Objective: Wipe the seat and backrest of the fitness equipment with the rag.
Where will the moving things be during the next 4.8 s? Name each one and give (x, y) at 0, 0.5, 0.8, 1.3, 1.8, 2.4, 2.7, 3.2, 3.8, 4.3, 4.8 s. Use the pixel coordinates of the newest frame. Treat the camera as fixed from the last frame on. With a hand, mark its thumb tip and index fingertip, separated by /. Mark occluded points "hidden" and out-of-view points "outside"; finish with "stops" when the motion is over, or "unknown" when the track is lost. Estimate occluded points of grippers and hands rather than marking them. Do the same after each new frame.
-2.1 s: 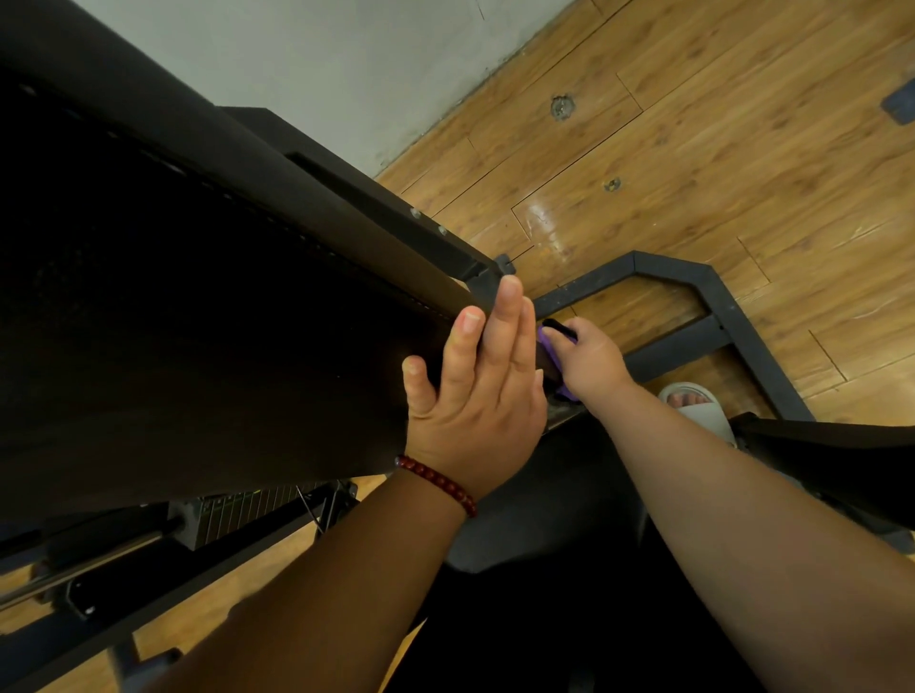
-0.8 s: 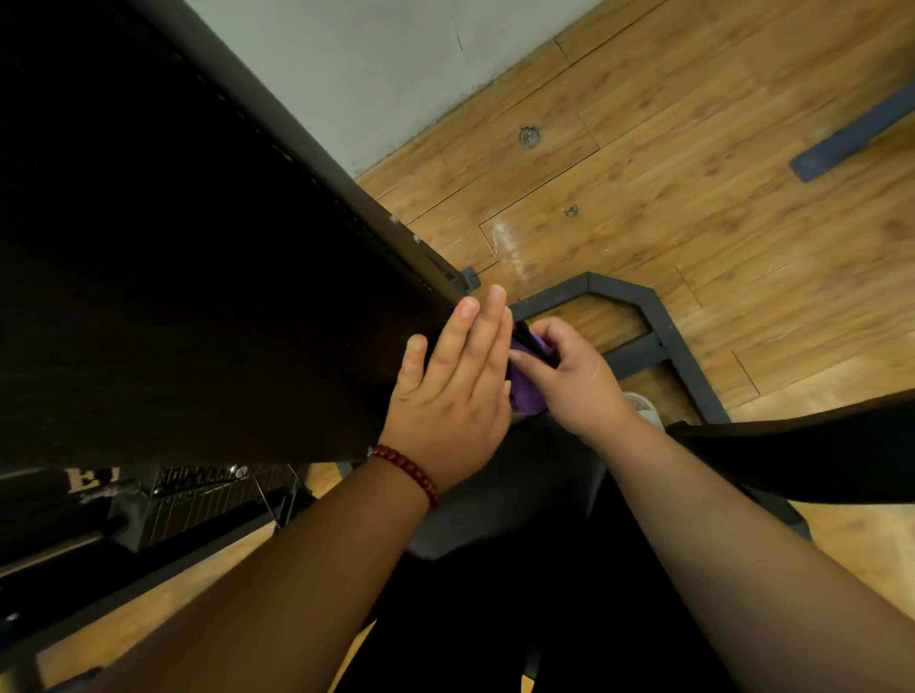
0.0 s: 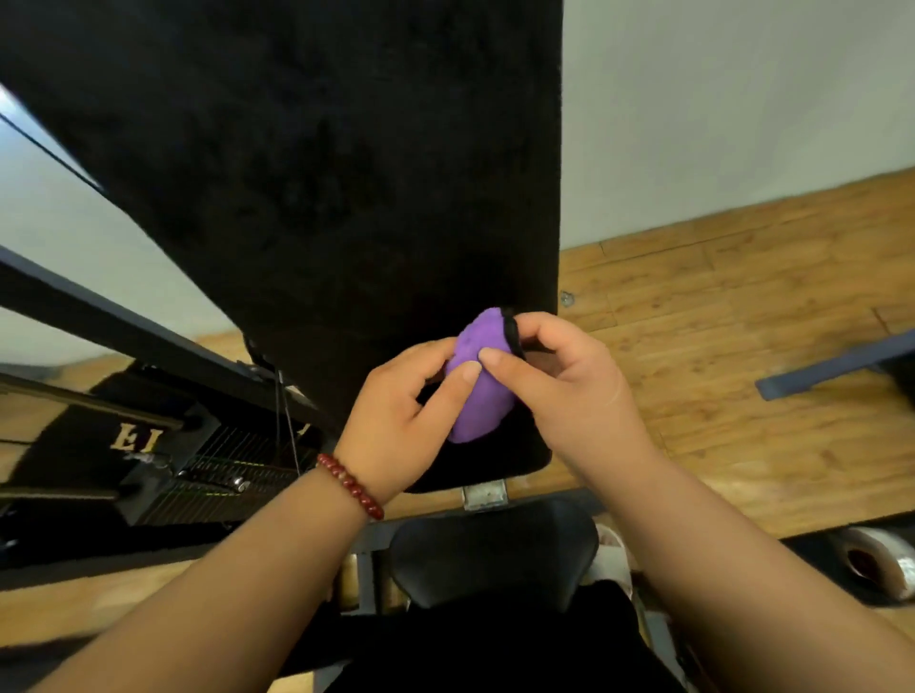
purple rag with black trim: (482, 376) (232, 287) outside outside outside hidden hidden outside hidden hidden hidden
left hand: (474, 359)/(491, 339) (187, 240)/(251, 209) outside unknown
right hand: (482, 353)/(478, 332) (219, 230)/(226, 204) outside unknown

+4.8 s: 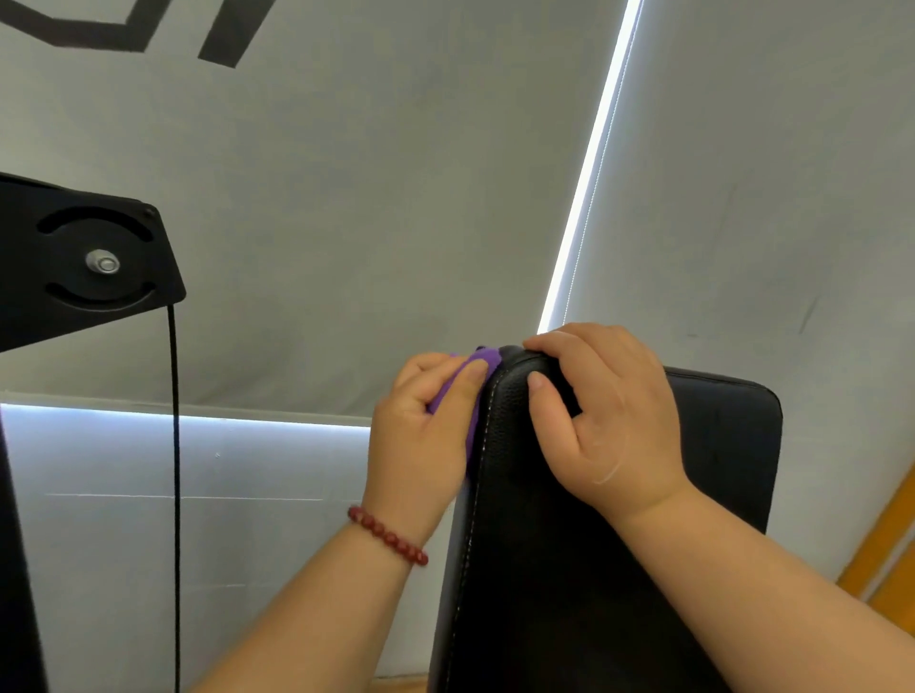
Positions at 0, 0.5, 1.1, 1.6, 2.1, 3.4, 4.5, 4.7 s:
purple rag with black trim: (467, 391) (466, 395) (460, 402) (462, 431) (457, 454) (458, 481) (449, 517) (469, 501)
left hand: (485, 357)/(499, 357) (471, 351)/(486, 352) (477, 380)/(492, 370) (480, 419)/(493, 394) (477, 446)/(487, 415) (463, 429)/(480, 432) (456, 498)/(469, 471) (458, 440)/(479, 430)
right hand: (538, 369)/(530, 346) (538, 367)/(530, 345) (524, 411)/(550, 335) (525, 407)/(553, 334) (527, 408)/(558, 335) (520, 451)/(564, 379) (508, 518)/(550, 444) (508, 518)/(553, 446)

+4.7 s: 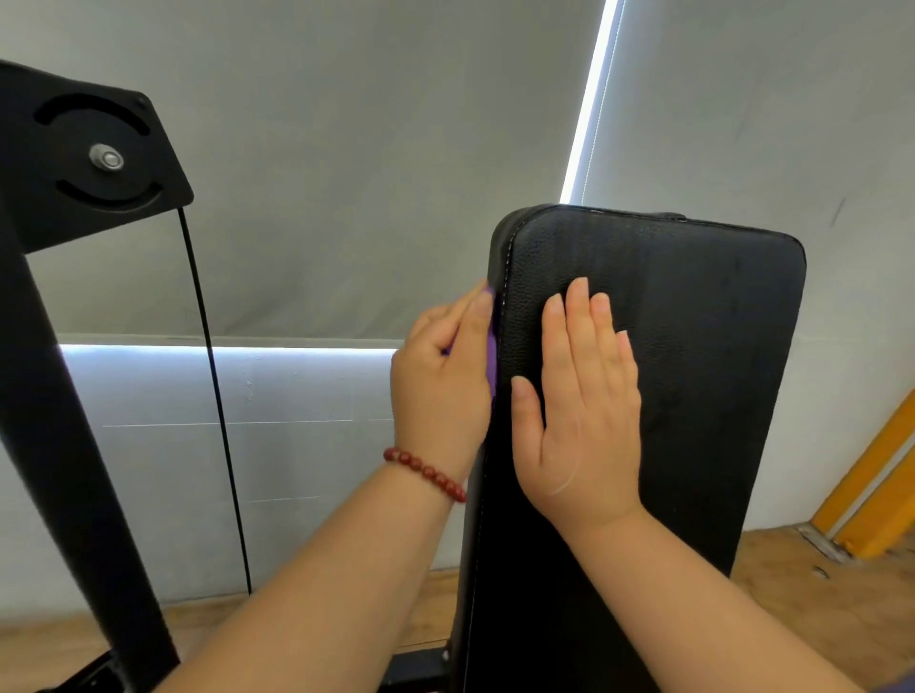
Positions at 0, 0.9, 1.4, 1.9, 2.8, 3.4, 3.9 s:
purple rag with black trim: (490, 357) (478, 368) (492, 376) (479, 422) (487, 379) (469, 462) (473, 443)
left hand: (477, 300)/(496, 290) (469, 331)/(492, 329) (480, 336)/(503, 331) (472, 395)/(481, 369) (484, 349)/(485, 323) (464, 427)/(481, 417) (464, 401)/(483, 400)
right hand: (529, 366)/(570, 294) (532, 368)/(569, 299) (532, 369)/(569, 299) (532, 371)/(569, 300) (527, 399)/(562, 329) (525, 410)/(558, 341) (520, 415)/(561, 345)

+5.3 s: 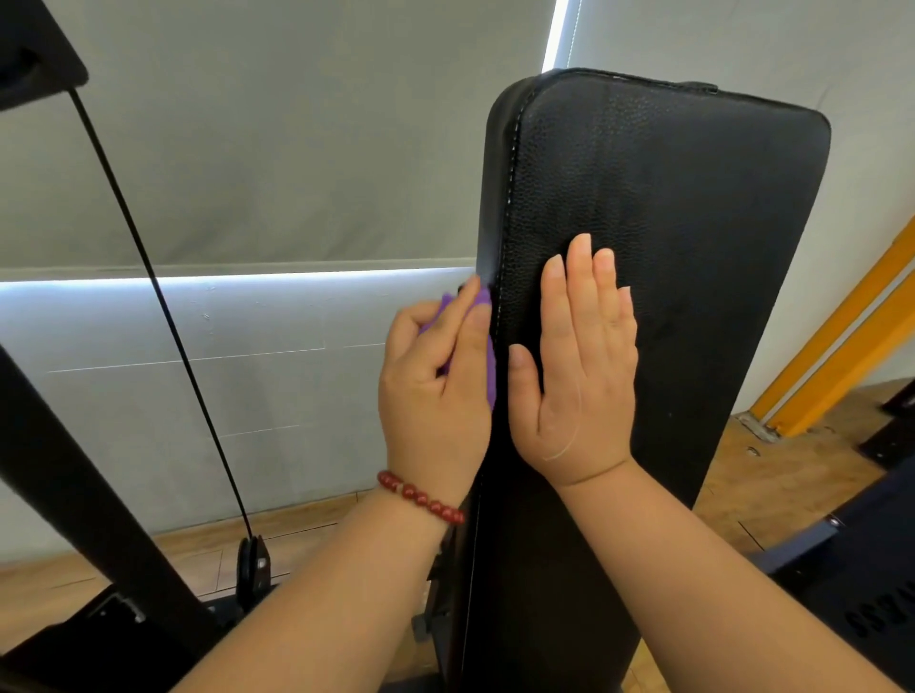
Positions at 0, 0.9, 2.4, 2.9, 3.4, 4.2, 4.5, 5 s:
purple rag with black trim: (480, 344) (479, 404) (471, 445) (472, 485) (485, 470) (471, 505) (468, 484) (467, 487)
left hand: (477, 317)/(467, 276) (460, 360)/(474, 342) (484, 414)/(467, 385) (474, 459)/(470, 422) (459, 424)/(472, 406) (452, 455)/(478, 467) (450, 444)/(470, 442) (467, 465)/(466, 437)
right hand: (526, 330)/(571, 254) (518, 388)/(554, 318) (517, 456)/(540, 395) (518, 458)/(543, 399) (519, 458)/(546, 401) (508, 492)/(529, 436) stops

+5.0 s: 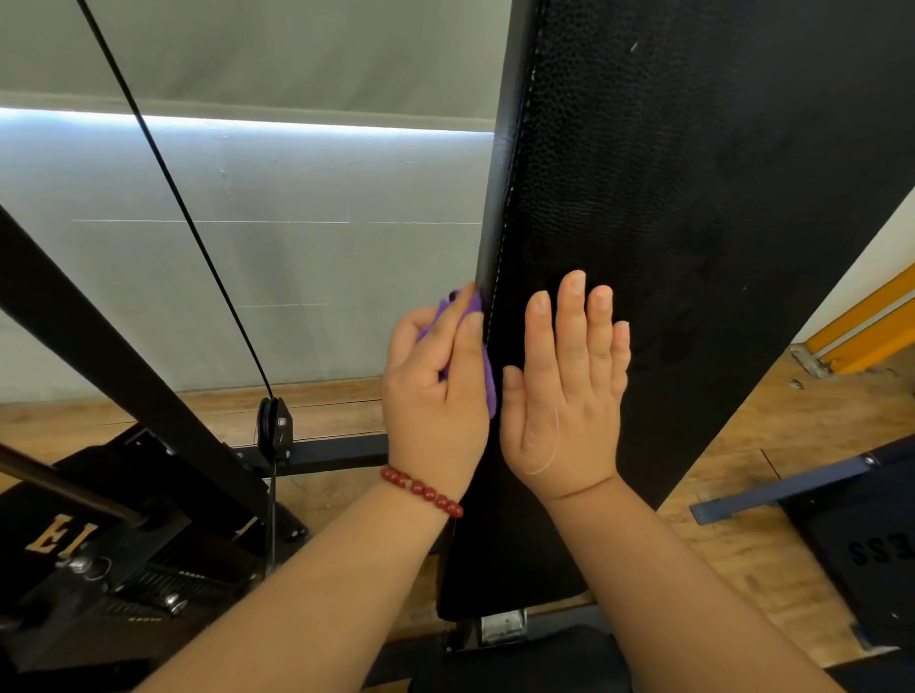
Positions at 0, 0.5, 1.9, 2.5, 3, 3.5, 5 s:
purple rag with black trim: (469, 347) (461, 384) (472, 417) (473, 414) (464, 423) (460, 433) (458, 419)
left hand: (470, 320)/(476, 292) (467, 361)/(459, 321) (447, 353)/(482, 371) (449, 356)/(493, 377) (457, 392)/(462, 367) (449, 389)/(475, 388) (444, 388)/(464, 376)
right hand: (518, 358)/(551, 289) (516, 384)/(546, 321) (510, 407)/(540, 351) (509, 417)/(530, 364) (508, 417)/(527, 364) (505, 429)/(530, 375) (495, 465)/(521, 423)

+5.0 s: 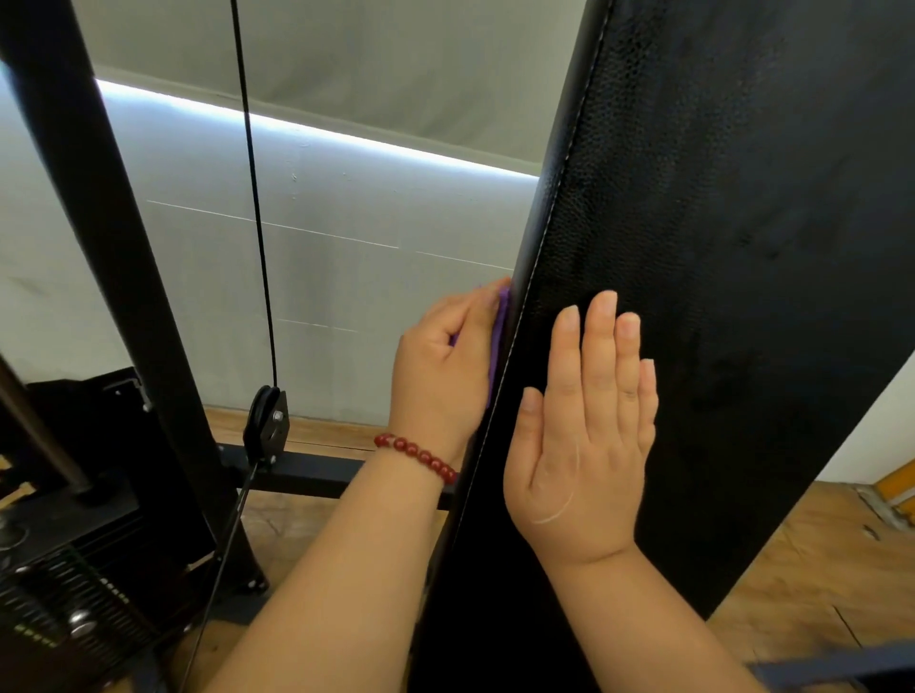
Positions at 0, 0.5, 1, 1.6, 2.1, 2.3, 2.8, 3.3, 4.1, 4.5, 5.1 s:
purple rag with black trim: (496, 340) (508, 340) (505, 346) (472, 440) (469, 440) (479, 409) (471, 434) (465, 490) (466, 457) (462, 481) (450, 519)
left hand: (486, 290)/(513, 282) (493, 272)/(540, 277) (497, 296)/(507, 268) (472, 397)/(486, 369) (468, 393)/(487, 386) (472, 355)/(496, 347) (470, 384)/(500, 402) (462, 453)/(477, 416) (461, 407)/(491, 428) (451, 424)/(485, 451) (448, 474)/(472, 476)
right hand: (542, 387)/(590, 313) (541, 402)/(583, 328) (543, 402)/(581, 331) (536, 410)/(578, 339) (519, 432)/(560, 364) (516, 434)/(558, 364) (519, 442)/(555, 375) (508, 481)/(540, 417) (505, 488)/(535, 429) (503, 490)/(536, 432) (485, 547)/(505, 492)

